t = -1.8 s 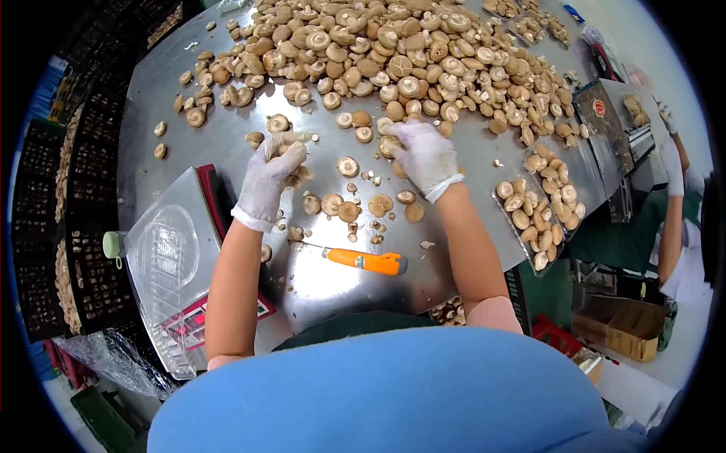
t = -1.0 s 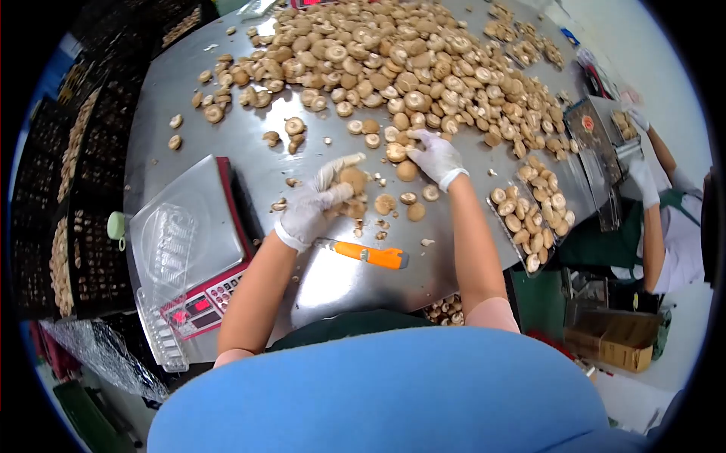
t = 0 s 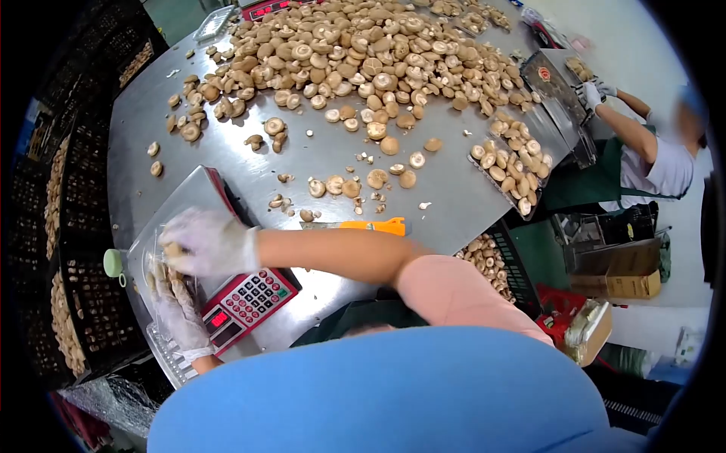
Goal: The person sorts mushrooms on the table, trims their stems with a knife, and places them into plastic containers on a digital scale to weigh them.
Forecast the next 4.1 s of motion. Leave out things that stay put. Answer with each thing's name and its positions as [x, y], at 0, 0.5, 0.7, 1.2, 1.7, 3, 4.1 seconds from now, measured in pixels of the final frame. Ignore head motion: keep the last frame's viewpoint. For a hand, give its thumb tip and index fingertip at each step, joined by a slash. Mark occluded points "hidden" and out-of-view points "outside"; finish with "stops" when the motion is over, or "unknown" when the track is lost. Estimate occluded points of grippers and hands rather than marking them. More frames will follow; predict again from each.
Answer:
orange utility knife: [361, 226] [362, 228] [357, 248] [353, 277] stops
left hand: [175, 279]/[154, 262] [366, 242]/[374, 218] [368, 256]/[376, 231] [314, 233]/[275, 216] [343, 155]/[334, 148] [260, 124]/[241, 129] [337, 92]/[317, 82]
right hand: [180, 254]/[175, 240] [429, 139]/[432, 131] [419, 144]/[420, 135] [413, 133]/[411, 124] [391, 106]/[373, 113] [432, 124]/[440, 111] [352, 96]/[359, 76]

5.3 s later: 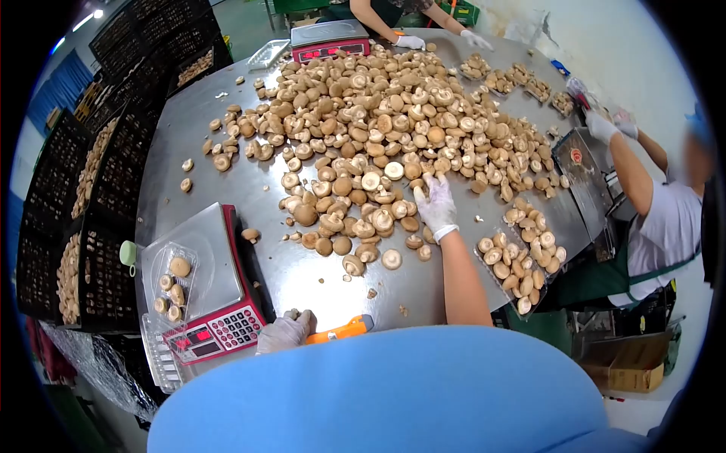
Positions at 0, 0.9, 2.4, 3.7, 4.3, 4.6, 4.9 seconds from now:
orange utility knife: [331, 334] [331, 334] [331, 334] [331, 334] [331, 334] [321, 339] [340, 320]
handful of stemmed mushrooms: hidden [306, 285] hidden [148, 327] [199, 343] [247, 328] [265, 328]
handful of brown mushrooms: hidden [321, 210] [394, 245] [162, 299] [157, 328] stops
left hand: [298, 336]/[294, 312] [307, 292]/[307, 270] [304, 217]/[304, 202] [151, 325]/[144, 316] [183, 341]/[195, 314] [241, 331]/[251, 296] [247, 321]/[275, 304]
right hand: [415, 192]/[427, 175] [327, 226]/[314, 216] [409, 218]/[374, 223] [162, 305]/[158, 303] [383, 311]/[372, 305] [341, 344]/[329, 323] [348, 331]/[340, 313]

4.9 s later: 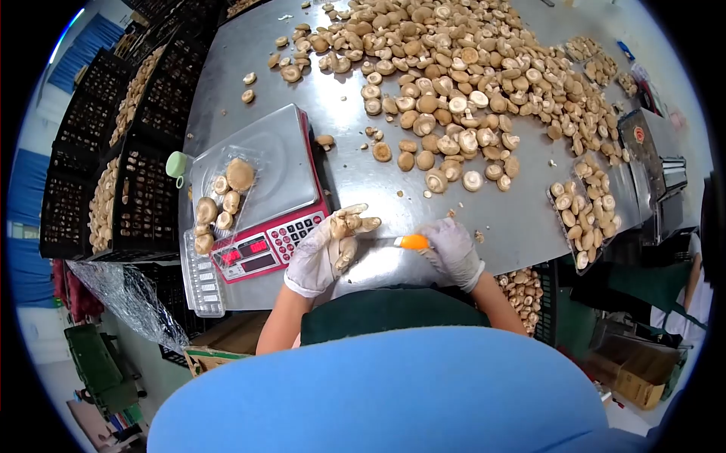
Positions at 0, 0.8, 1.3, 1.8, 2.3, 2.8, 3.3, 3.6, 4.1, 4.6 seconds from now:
orange utility knife: [411, 241] [432, 233] stops
handful of brown mushrooms: hidden hidden [434, 186] [396, 182] [402, 156] [365, 165] [314, 180] [206, 217] [205, 224] [195, 233]
handful of brown mushrooms: hidden hidden hidden hidden hidden [445, 131] [432, 120] [374, 133] [213, 190] [210, 187]
left hand: [327, 221]/[359, 207] [482, 248]/[504, 219] [433, 192]/[439, 176] [403, 182]/[404, 170] [410, 171]/[408, 146] [420, 151]/[422, 150] [323, 194]/[320, 186] [228, 227]/[207, 197] [231, 233]/[185, 205] [164, 242]/[154, 223]
right hand: [421, 252]/[417, 231] [537, 209]/[541, 199] [467, 148]/[461, 126] [445, 148]/[442, 137] [420, 117]/[419, 115] [443, 108]/[444, 97] [433, 100]/[428, 90] [368, 112]/[369, 102] [219, 185]/[205, 181] [212, 160]/[211, 145]

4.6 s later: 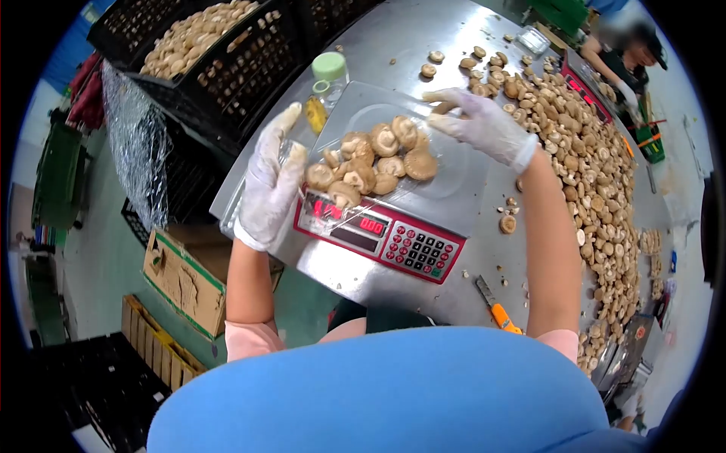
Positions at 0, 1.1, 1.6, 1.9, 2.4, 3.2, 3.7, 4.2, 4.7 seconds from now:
clear plastic tray: [369, 162] [369, 162] [369, 162] [369, 162] [369, 162] [376, 159] [527, 270] [587, 369] [572, 364]
handful of brown mushrooms: [391, 138] [407, 140] [420, 117] [411, 126] [403, 133] hidden hidden hidden hidden
left hand: [304, 150]/[296, 113] [360, 197]/[375, 159] [391, 178]/[376, 162] [394, 175]/[379, 156] [271, 158]/[272, 133] [316, 196]/[303, 157] [490, 248]/[501, 209] [594, 329]/[606, 314] [600, 331]/[608, 324]
right hand: [429, 124]/[425, 102] [410, 144]/[412, 128] [414, 125]/[423, 108] [411, 125]/[417, 108] [476, 148]/[470, 138] [447, 152]/[451, 149] [559, 307]/[559, 306] [574, 396]/[570, 400] [577, 392]/[573, 394]

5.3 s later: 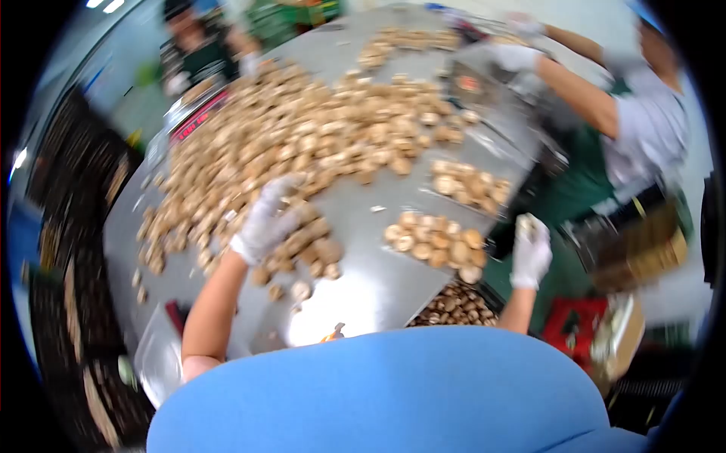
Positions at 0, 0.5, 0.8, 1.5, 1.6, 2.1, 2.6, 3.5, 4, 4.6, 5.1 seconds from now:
clear plastic tray: hidden [189, 436] [187, 436] [187, 434] [178, 432] [164, 369] stops
handful of brown mushrooms: hidden hidden hidden hidden hidden hidden hidden [258, 257] [286, 252] [243, 296] [237, 340]
left hand: [297, 210]/[297, 182] [165, 427]/[168, 429] [190, 428]/[194, 432] [189, 434]/[187, 434] [182, 440]/[179, 438] [179, 392]/[168, 387] [244, 331]/[234, 319] [259, 258]/[254, 247] [293, 264]/[292, 252] [227, 293]/[239, 281] [220, 347]/[238, 330]
right hand: [519, 221]/[524, 219] [341, 304]/[336, 300] [345, 295]/[339, 292] [344, 289]/[338, 286] [342, 292]/[336, 290] [317, 270]/[313, 258] [280, 238]/[286, 231] [325, 262]/[318, 236] [302, 260]/[310, 246] [301, 218]/[306, 199] [307, 210]/[310, 190]

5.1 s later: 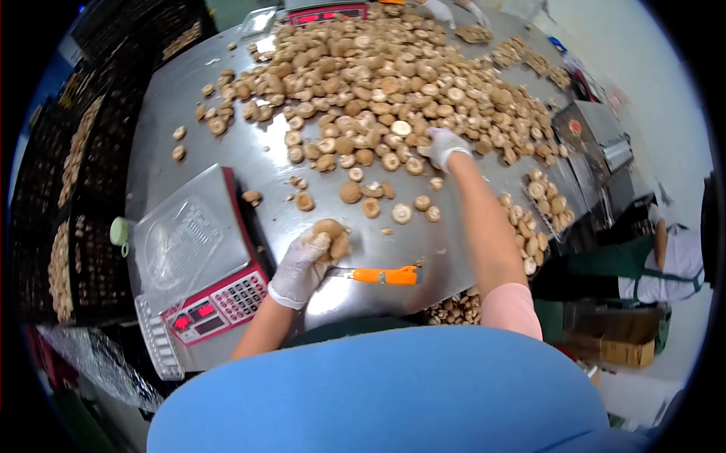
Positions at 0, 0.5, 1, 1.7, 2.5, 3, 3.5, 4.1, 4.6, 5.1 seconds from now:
handful of brown mushrooms: [331, 239] [154, 284] [163, 276] [165, 280] [165, 280] [165, 280] [165, 280] [165, 280] hidden hidden
handful of brown mushrooms: [424, 140] [183, 245] [176, 247] [176, 247] [176, 247] [176, 247] [176, 247] [176, 247] [176, 247] hidden
handful of brown mushrooms: hidden hidden hidden hidden [404, 156] [313, 204] [335, 193] [274, 248] [145, 287] [164, 262]
handful of brown mushrooms: hidden hidden hidden hidden hidden [402, 213] [409, 185] [356, 173] [189, 217] [170, 240]
left hand: [320, 239]/[341, 228] [168, 286]/[148, 270] [160, 274]/[129, 261] [367, 211]/[369, 179] [404, 167]/[411, 150] [312, 178]/[318, 179] [344, 197]/[346, 176] [262, 233]/[276, 212] [149, 283]/[134, 262] [180, 269]/[148, 234]
right hand: [426, 149]/[432, 133] [191, 256]/[185, 244] [344, 142]/[334, 134] [453, 180]/[456, 170] [431, 161]/[429, 152] [410, 217]/[403, 200] [403, 195]/[401, 182] [350, 181]/[345, 174] [199, 235]/[188, 218] [170, 256]/[173, 235]

